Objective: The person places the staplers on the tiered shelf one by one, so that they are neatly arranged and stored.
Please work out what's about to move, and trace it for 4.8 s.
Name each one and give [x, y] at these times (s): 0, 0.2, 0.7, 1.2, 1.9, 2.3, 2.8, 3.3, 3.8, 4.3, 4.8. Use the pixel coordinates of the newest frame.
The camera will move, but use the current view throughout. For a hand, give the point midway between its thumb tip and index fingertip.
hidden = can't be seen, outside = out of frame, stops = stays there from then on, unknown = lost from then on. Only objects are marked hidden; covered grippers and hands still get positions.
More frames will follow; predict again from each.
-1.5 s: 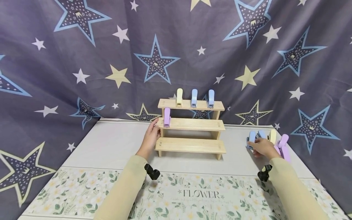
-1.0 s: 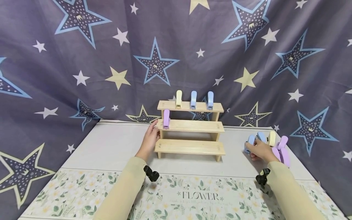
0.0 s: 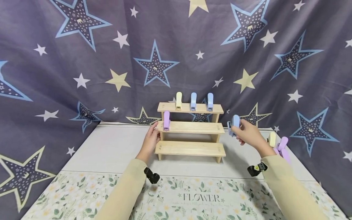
blue stapler: [234, 125] [226, 123] [205, 124] [196, 124] [188, 123] [184, 122] stops
right hand: [230, 128] [221, 127] [201, 128] [192, 127] [184, 126] [180, 125] [180, 124] [179, 123] [190, 125] [211, 130] [240, 138]

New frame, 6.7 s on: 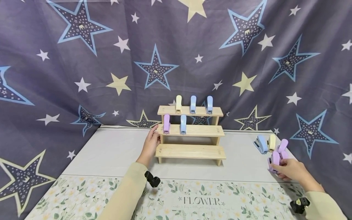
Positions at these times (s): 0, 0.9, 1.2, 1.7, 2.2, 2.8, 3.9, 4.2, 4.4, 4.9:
purple stapler: [274, 161] [267, 155] [258, 147] [240, 138] [217, 132] [204, 125] [200, 125] stops
right hand: [269, 167] [262, 159] [256, 152] [236, 141] [214, 135] [202, 128] [196, 128] [196, 127] [199, 127] [217, 132]

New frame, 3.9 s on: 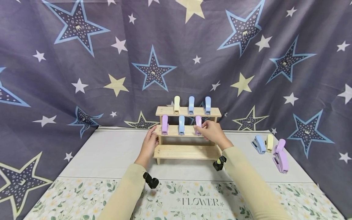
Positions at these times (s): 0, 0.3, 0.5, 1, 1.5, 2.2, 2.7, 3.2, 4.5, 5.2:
purple stapler: [282, 162] [282, 162] [282, 162] [282, 162] [282, 162] [282, 162] [281, 161] [281, 162] [256, 143] [222, 128]
right hand: [195, 128] [195, 128] [197, 127] [215, 133] [247, 141] [279, 155] [280, 160] [279, 162] [252, 144] [219, 130]

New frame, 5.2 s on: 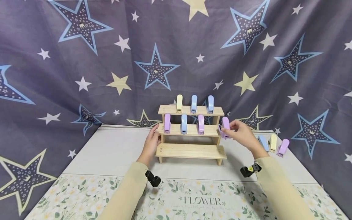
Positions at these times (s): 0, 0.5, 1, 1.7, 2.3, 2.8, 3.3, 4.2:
purple stapler: [225, 127] [218, 125] stops
right hand: [221, 129] [214, 128] [212, 125] [222, 123] [254, 135] [259, 141] [260, 145] [256, 150]

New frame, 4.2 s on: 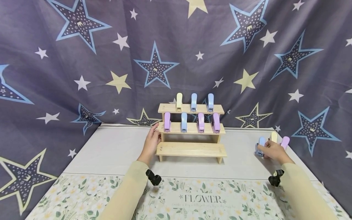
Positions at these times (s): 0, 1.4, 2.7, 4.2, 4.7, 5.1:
blue stapler: [261, 146] [228, 145] [179, 144] [175, 144] stops
right hand: [256, 148] [223, 147] [175, 146] [177, 146] [202, 146] [232, 143]

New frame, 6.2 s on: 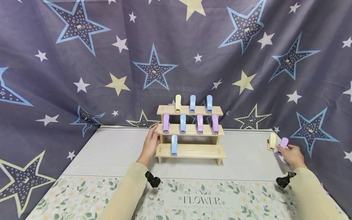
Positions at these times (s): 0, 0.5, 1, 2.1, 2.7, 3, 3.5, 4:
purple stapler: [283, 146] [282, 146] [283, 150] [255, 144] [216, 148] [201, 147] [192, 145] [190, 145]
right hand: [278, 145] [277, 147] [277, 152] [252, 143] [213, 149] [199, 147] [190, 146] [188, 145]

